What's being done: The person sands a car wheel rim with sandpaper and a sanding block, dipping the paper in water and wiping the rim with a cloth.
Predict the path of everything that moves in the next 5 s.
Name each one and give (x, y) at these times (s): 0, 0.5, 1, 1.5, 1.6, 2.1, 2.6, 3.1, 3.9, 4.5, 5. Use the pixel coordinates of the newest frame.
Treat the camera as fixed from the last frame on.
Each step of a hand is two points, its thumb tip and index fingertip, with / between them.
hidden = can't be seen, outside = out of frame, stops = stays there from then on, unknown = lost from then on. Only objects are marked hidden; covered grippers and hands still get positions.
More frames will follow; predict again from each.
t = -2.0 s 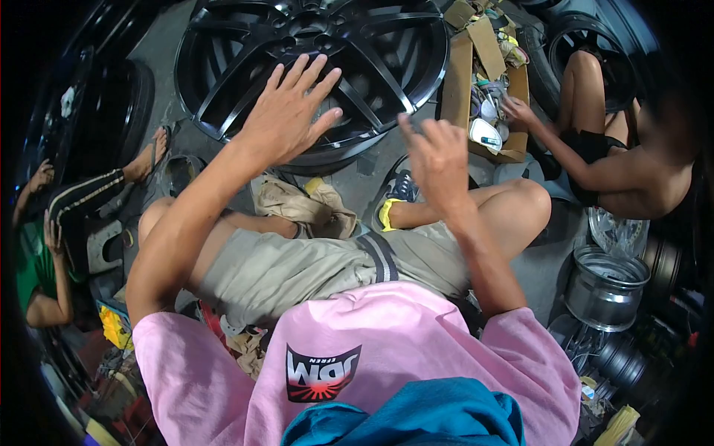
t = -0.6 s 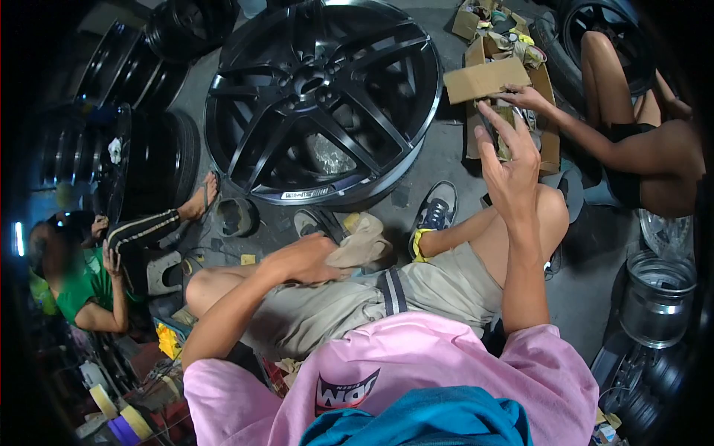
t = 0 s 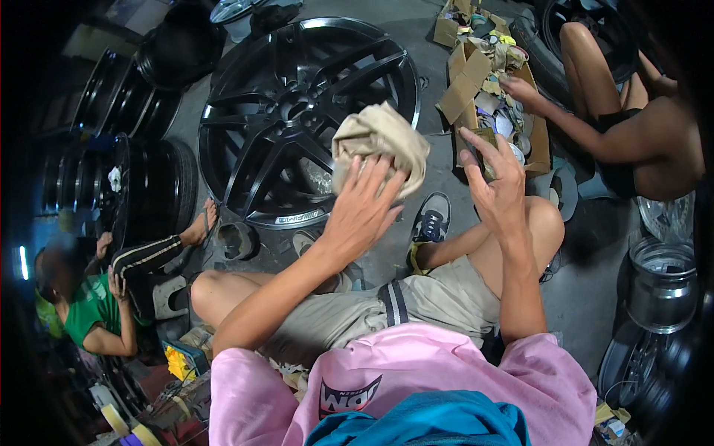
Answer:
beige cloth: (379, 147) (396, 73) (373, 54) (418, 76) (415, 116) (347, 15) (382, 32) (397, 154) (236, 222) (208, 97) (392, 35)
black sanding block: (471, 152) (473, 155) (472, 159) (467, 156) (471, 155) (500, 147) (485, 140) (498, 150) (442, 145) (431, 131) (437, 127)
worn yellow sandpaper piece: (484, 140) (483, 142) (481, 147) (474, 143) (477, 143) (508, 135) (494, 128) (508, 136) (447, 128) (433, 117) (440, 108)
left hand: (400, 207)/(399, 173) (416, 95)/(407, 76) (368, 76)/(371, 62) (411, 97)/(426, 81) (406, 141)/(426, 123) (351, 32)/(350, 16) (389, 48)/(395, 38) (395, 189)/(396, 174) (208, 219)/(210, 204) (205, 84)/(200, 90) (408, 37)/(406, 30)
right hand: (470, 156)/(467, 130) (468, 160)/(465, 136) (466, 164)/(463, 142) (462, 163)/(459, 143) (465, 161)/(462, 141) (494, 147)/(493, 132) (480, 143)/(479, 128) (491, 148)/(493, 141) (437, 146)/(432, 130) (424, 137)/(420, 117) (426, 134)/(423, 110)

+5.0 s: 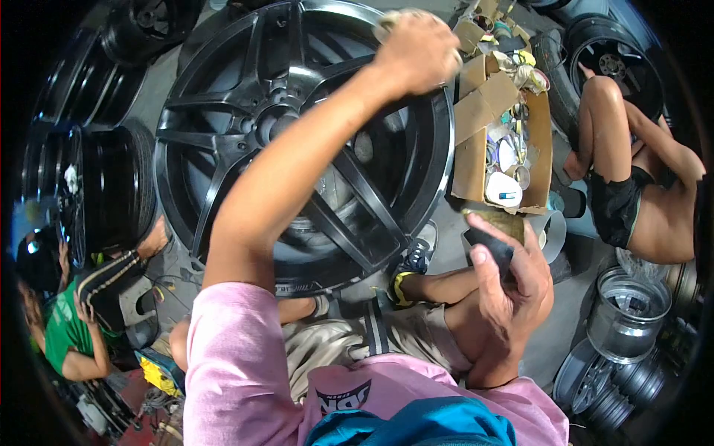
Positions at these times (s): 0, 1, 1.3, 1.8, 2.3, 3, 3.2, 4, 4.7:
black alloy wheel rim: (286, 132) (286, 132) (286, 132) (277, 144) (261, 165) (272, 155) (274, 154) (266, 159) (261, 175)
beige cloth: (415, 36) (347, 304) (336, 291) stops
black sanding block: (489, 248) (482, 280) (468, 254) (499, 217) (493, 137) (464, 136) (464, 132) (454, 81) (489, 114)
worn yellow sandpaper piece: (498, 222) (499, 274) (482, 245) (509, 221) (503, 126) hidden hidden hidden hidden
left hand: (451, 57)/(447, 45) (350, 350)/(347, 338) (328, 315)/(321, 289) (315, 300)/(288, 287) (227, 208)/(225, 196) (235, 193)/(234, 197) (236, 194)/(234, 196) (251, 216)/(251, 222) (324, 305)/(315, 273)
right hand: (471, 249)/(477, 219) (475, 288)/(483, 279) (460, 261)/(469, 255) (489, 217)/(493, 190) (486, 144)/(494, 132) (452, 127)/(447, 149) (453, 126)/(452, 152) (445, 80)/(454, 97) (487, 119)/(499, 102)

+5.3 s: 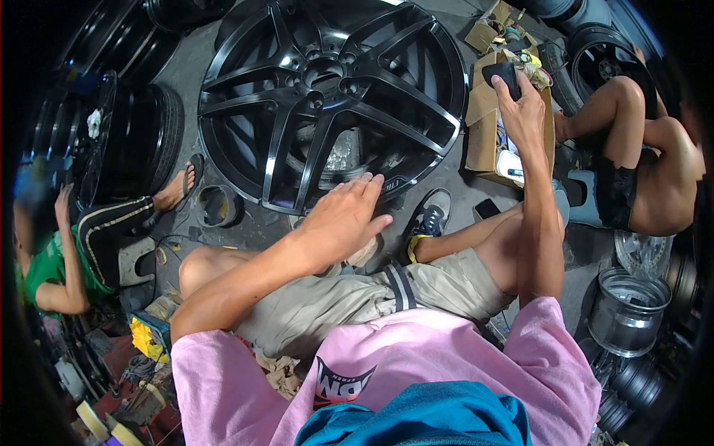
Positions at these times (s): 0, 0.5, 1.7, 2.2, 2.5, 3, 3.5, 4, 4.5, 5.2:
black sanding block: (501, 78) (509, 85) (514, 90) (519, 98) (524, 102) (548, 118) (396, 113) (203, 248) (212, 239) (211, 219)
worn yellow sandpaper piece: hidden hidden hidden hidden hidden hidden hidden (224, 229) (228, 240) (234, 241)
left hand: (386, 216)/(377, 175) (324, 156)/(300, 151) (337, 129)/(316, 134) (386, 203)/(379, 181) (400, 220)/(403, 173) (413, 202)/(407, 155) (376, 298)/(360, 284) (334, 358)/(335, 344) (316, 340)/(311, 319) (303, 329)/(296, 307)
right hand: (496, 77)/(507, 82) (503, 86)/(515, 82) (509, 89)/(517, 90) (510, 92)/(518, 87) (513, 94)/(523, 92) (530, 106)/(538, 113) (387, 105)/(407, 95) (219, 248)/(219, 235) (222, 247)/(223, 234) (225, 224)/(223, 206)

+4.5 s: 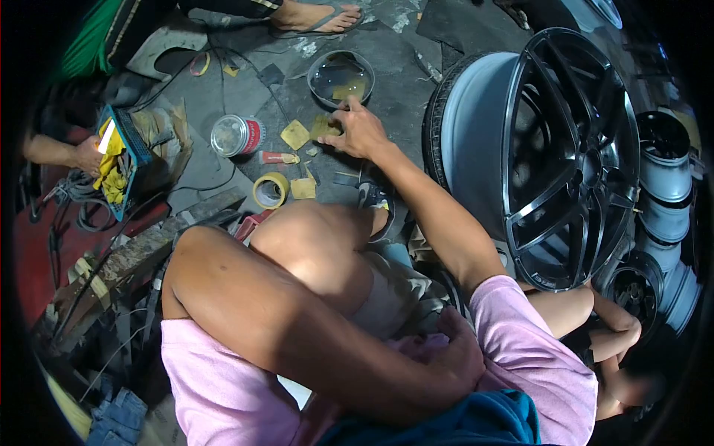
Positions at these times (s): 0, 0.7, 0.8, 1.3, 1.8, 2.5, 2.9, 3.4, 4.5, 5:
black sanding block: (336, 126) (339, 95) (342, 91) (355, 86) (350, 78) (343, 68) (353, 73) (353, 73) (364, 85) (374, 103)
yellow sandpaper piece: (349, 89) hidden hidden hidden hidden (358, 82) (364, 87) (370, 91) (362, 92) (375, 99)
left hand: (442, 364)/(439, 337) (452, 358)/(446, 327) (444, 361)/(444, 332) (441, 364)/(442, 340) (453, 353)/(446, 325) (445, 349)/(446, 318) (444, 346)/(447, 316) (435, 344)/(446, 320) (439, 350)/(446, 322) (446, 357)/(448, 329)
right hand: (325, 137)/(334, 122) (338, 110)/(351, 89) (336, 99)/(347, 88) (370, 85)/(373, 82) (343, 95)/(348, 91) (351, 84)/(356, 71) (356, 87)/(371, 71) (369, 85)/(369, 80) (354, 91)/(358, 82) (370, 104)/(375, 90)

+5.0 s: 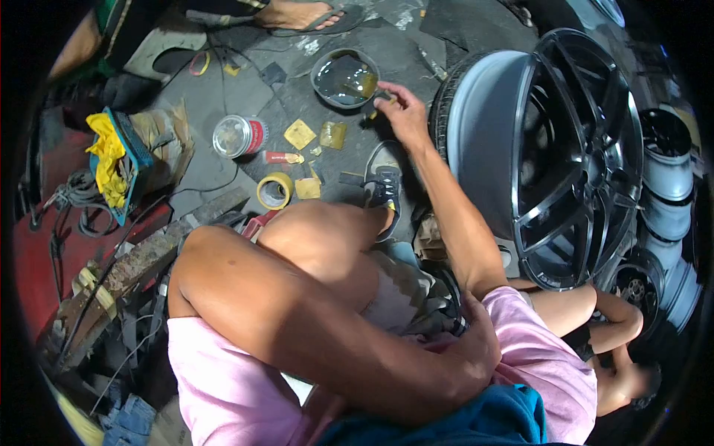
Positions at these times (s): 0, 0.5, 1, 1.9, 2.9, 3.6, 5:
black sanding block: (379, 103) (431, 210) (506, 277) (562, 304) (571, 300) stops
yellow sandpaper piece: (380, 98) (431, 207) (504, 273) (565, 295) stops
left hand: (454, 357)/(456, 330) (469, 340)/(478, 318) (568, 301)/(572, 285) (588, 258)/(589, 238) (591, 255)/(579, 232) stops
right hand: (375, 104)/(380, 88) (424, 209)/(428, 202) (499, 272)/(499, 266) (565, 295)/(554, 294) (572, 287)/(560, 294) stops

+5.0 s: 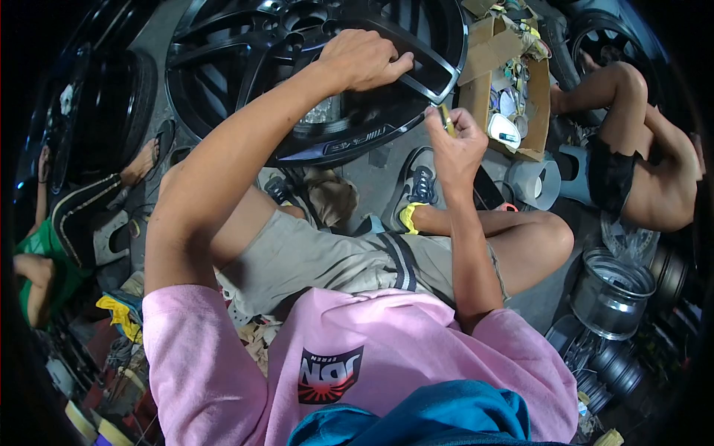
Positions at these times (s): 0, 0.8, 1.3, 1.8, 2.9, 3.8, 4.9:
left hand: (410, 59)/(383, 65) (409, 59)/(383, 66) (409, 60)/(382, 65) (410, 59)/(384, 64) (410, 57)/(384, 63) (417, 60)/(385, 64) (435, 118)/(396, 77)
right hand: (430, 107)/(435, 126) (429, 110)/(434, 128) (424, 111)/(431, 131) (425, 112)/(433, 133) (425, 106)/(434, 125) (433, 104)/(439, 123) (445, 127)/(455, 128)

